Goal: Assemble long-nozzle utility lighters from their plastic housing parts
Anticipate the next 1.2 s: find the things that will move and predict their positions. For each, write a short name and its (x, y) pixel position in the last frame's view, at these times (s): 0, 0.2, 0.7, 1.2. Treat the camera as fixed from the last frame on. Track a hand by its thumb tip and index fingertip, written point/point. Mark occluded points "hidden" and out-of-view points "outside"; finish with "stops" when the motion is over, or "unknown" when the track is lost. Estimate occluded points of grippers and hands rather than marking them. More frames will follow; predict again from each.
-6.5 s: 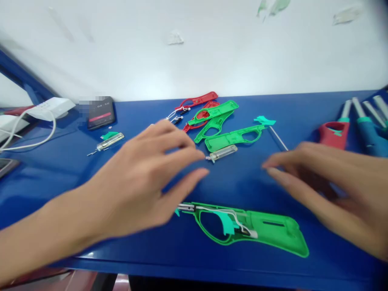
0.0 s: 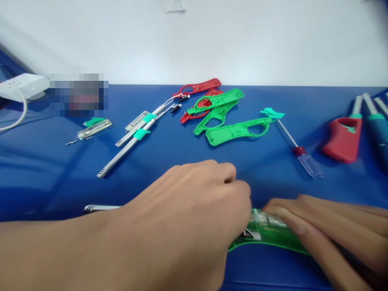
green lighter housing half with metal nozzle: (253, 233) (252, 231) (259, 234) (264, 235)
left hand: (218, 228)/(230, 230) (216, 230)/(227, 227) (220, 236)/(230, 236) (226, 226)/(232, 241)

